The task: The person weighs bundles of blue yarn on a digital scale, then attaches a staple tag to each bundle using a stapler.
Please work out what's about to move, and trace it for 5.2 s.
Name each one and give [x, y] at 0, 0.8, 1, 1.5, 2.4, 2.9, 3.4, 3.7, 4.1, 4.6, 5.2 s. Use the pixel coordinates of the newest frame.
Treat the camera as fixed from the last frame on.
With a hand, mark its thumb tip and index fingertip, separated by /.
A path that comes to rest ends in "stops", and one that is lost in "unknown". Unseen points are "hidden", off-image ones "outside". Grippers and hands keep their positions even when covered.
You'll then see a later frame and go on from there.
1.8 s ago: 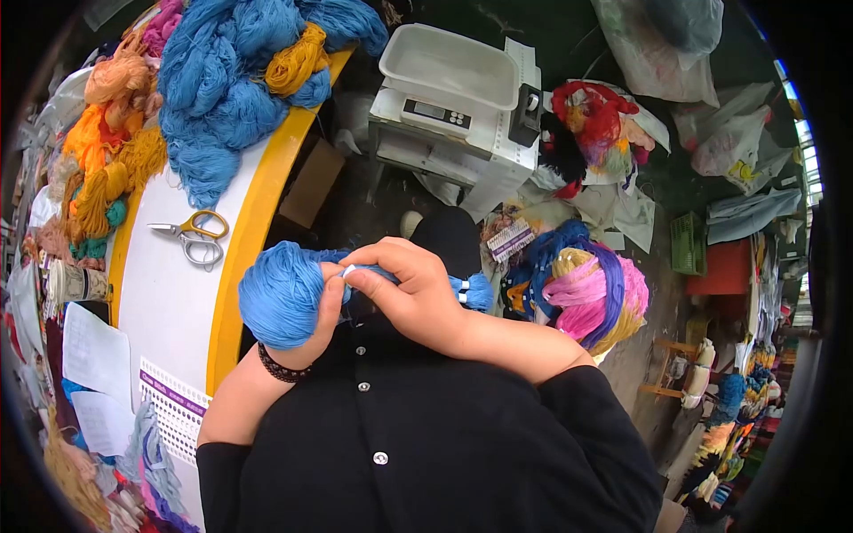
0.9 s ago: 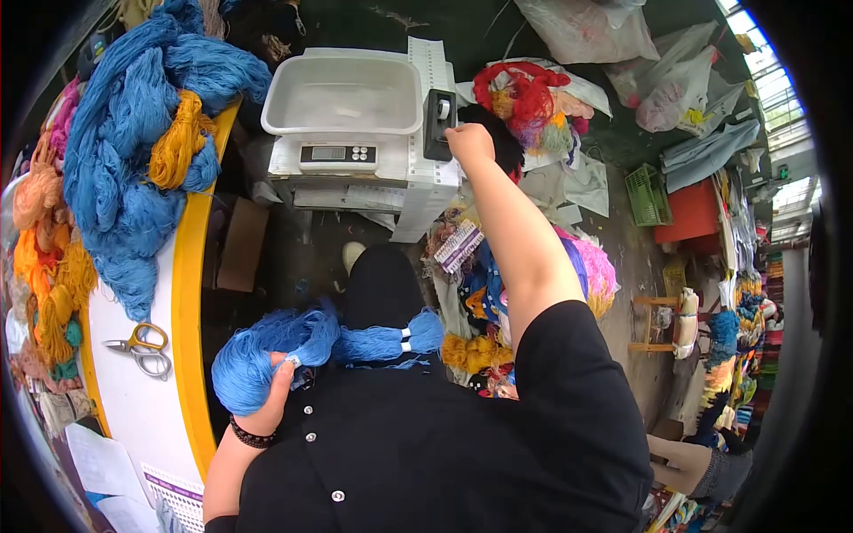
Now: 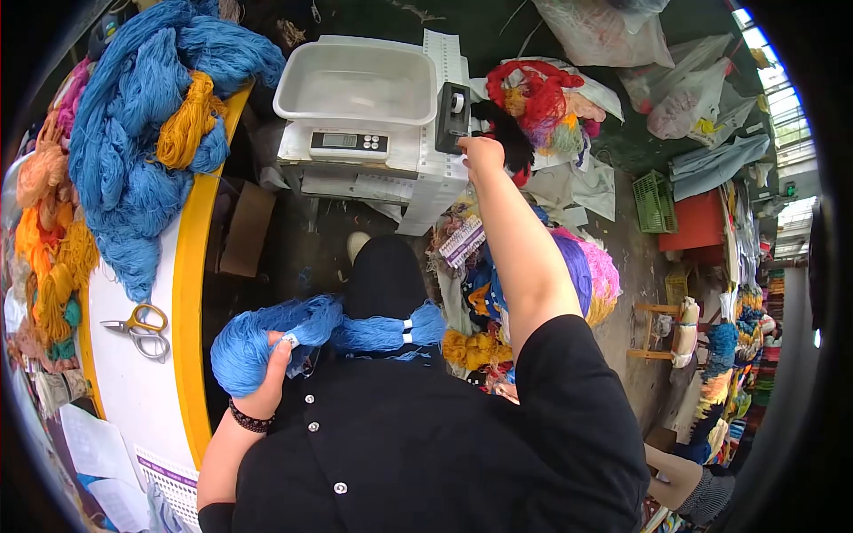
blue yarn bundle with white band: [293, 333] [288, 322] [288, 324] [293, 356] [305, 333] [303, 337] [297, 338] [344, 276] [371, 292] [379, 318] hidden
large blue yarn hank: [243, 353] [214, 376] [214, 385] [222, 386] [208, 402] [215, 406] [203, 411] [193, 409] [165, 399] [230, 388] [165, 425]
left hand: [285, 345]/[283, 344] [255, 361]/[253, 353] [254, 370]/[249, 360] [237, 380]/[258, 387] [254, 394]/[255, 380] [258, 396]/[255, 390] [242, 406]/[240, 399] [226, 439]/[225, 372] [188, 433]/[183, 352] [181, 359]/[206, 338] [150, 429]/[171, 382]
right hand: [457, 143]/[461, 145] [268, 358]/[259, 342] [262, 370]/[248, 336] [271, 393]/[248, 395] [272, 387]/[261, 375] [269, 378]/[257, 359] [297, 408]/[296, 388] [459, 263]/[444, 241] [564, 295]/[560, 266] [505, 303]/[512, 274] [215, 448]/[203, 430]

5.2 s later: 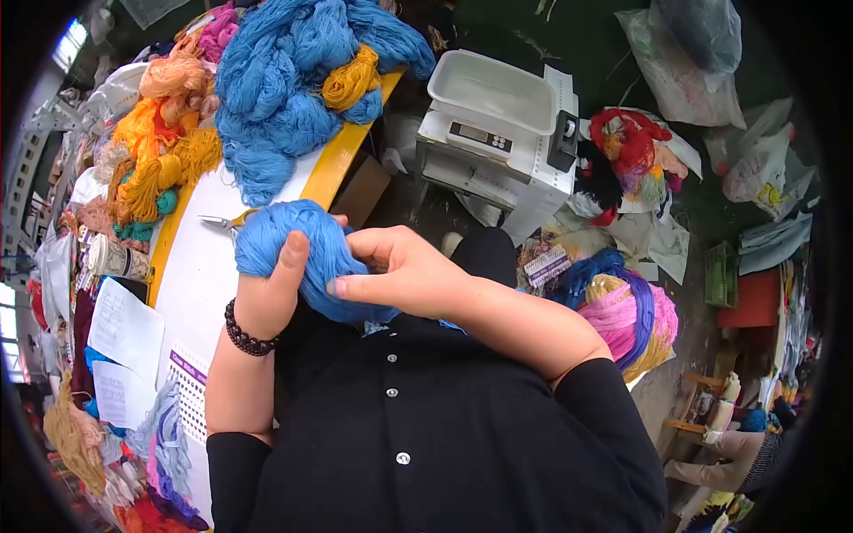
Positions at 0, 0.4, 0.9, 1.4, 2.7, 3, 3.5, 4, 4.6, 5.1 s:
large blue yarn hank: [300, 251] [320, 238] [321, 238] [227, 297] [228, 264] [330, 265] [335, 280] [339, 291] [345, 269] [341, 255]
loose blue yarn bundle: hidden hidden hidden hidden [704, 237] [716, 193] [617, 85] [508, 21] [483, 92] [486, 94]
left hand: [296, 234]/[328, 218] [319, 231]/[337, 219] [342, 242]/[350, 232] [134, 231]/[138, 259] [138, 205]/[143, 205] [265, 209]/[277, 209] unknown
right hand: [338, 290]/[328, 277] [346, 248]/[340, 244] [358, 238]/[346, 234] [539, 141]/[536, 160] [731, 191]/[727, 208] unknown

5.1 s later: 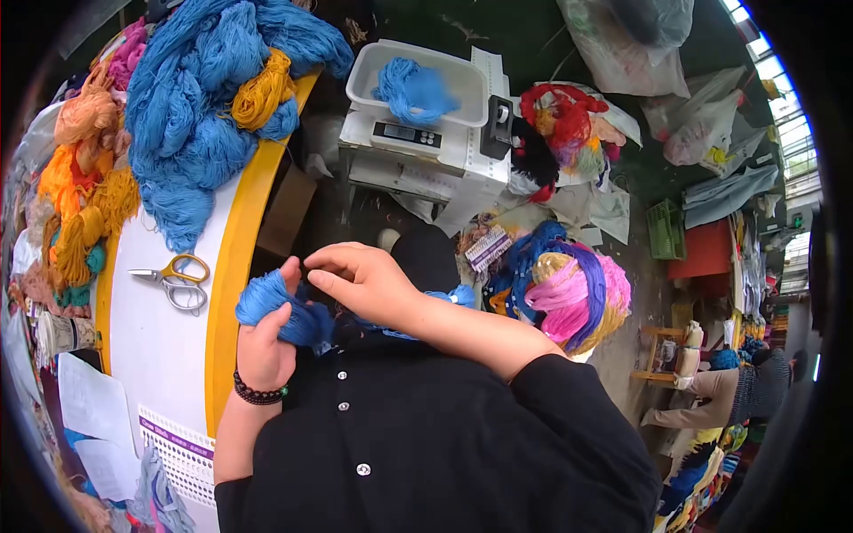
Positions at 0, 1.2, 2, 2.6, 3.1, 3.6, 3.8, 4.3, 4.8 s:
large blue yarn hank: [277, 308] [286, 318] [224, 318] [278, 337] [288, 322] [296, 312] [295, 313] [301, 303] [308, 301]
thin bunch of blue yarn strands: hidden hidden [615, 188] [659, 136] [538, 63] [432, 32] [414, 80] [417, 92] [417, 92]
left hand: [286, 308]/[287, 268] [314, 320]/[319, 308] [127, 337]/[127, 347] [245, 293]/[267, 298] unknown
right hand: [319, 277]/[311, 265] [320, 316]/[329, 316] [742, 141]/[732, 139] unknown

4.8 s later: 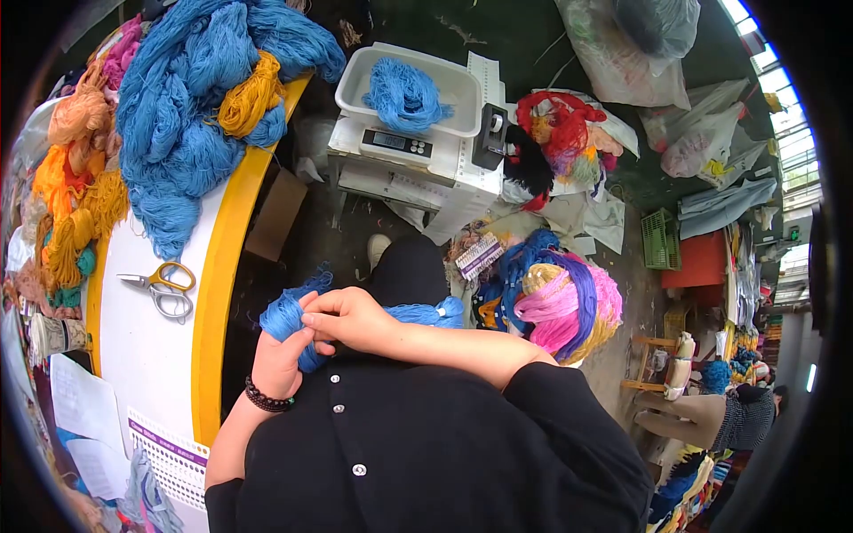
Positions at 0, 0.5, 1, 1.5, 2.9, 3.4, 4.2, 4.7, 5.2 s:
large blue yarn hank: [289, 317] [289, 328] [279, 337] [225, 351] [269, 336] stops
thin bunch of blue yarn strands: [408, 104] [404, 104] [529, 51] [271, 316] [631, 95] [595, 50] [401, 101] [411, 107] [411, 107]
left hand: [311, 331]/[315, 297] [300, 324]/[308, 306] [264, 324]/[282, 303] [246, 337]/[270, 326] [238, 327]/[237, 331] [225, 331]/[228, 335] [211, 335]/[220, 338] [222, 328]/[228, 334] [228, 327]/[233, 332]
right hand: [306, 318]/[307, 331] [416, 124]/[419, 111] unknown

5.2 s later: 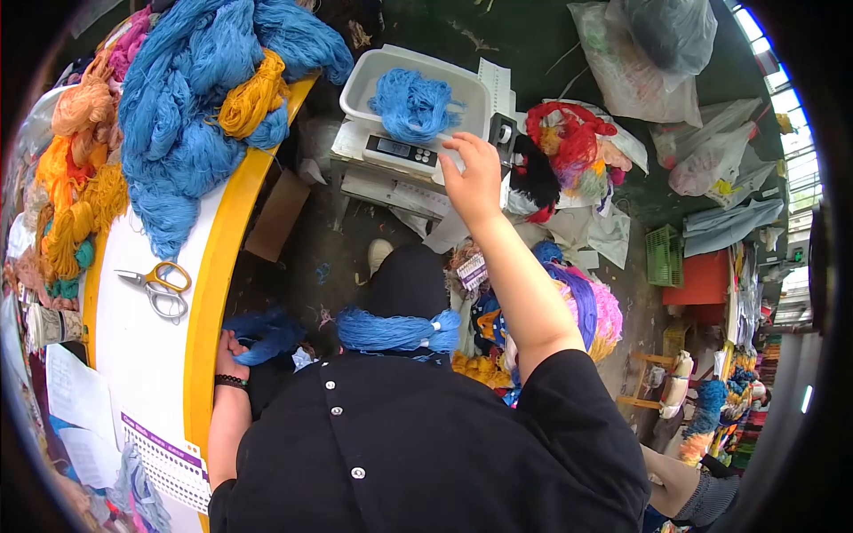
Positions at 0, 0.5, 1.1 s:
large blue yarn hank: [263, 336] [265, 340] [208, 365]
thin bunch of blue yarn strands: [417, 115] [408, 116] [298, 280]
left hand: [223, 328]/[228, 333] [228, 328]/[237, 329] [230, 362]/[251, 331]
right hand: [444, 157]/[449, 145] [416, 126]/[420, 121] [257, 351]/[248, 351]

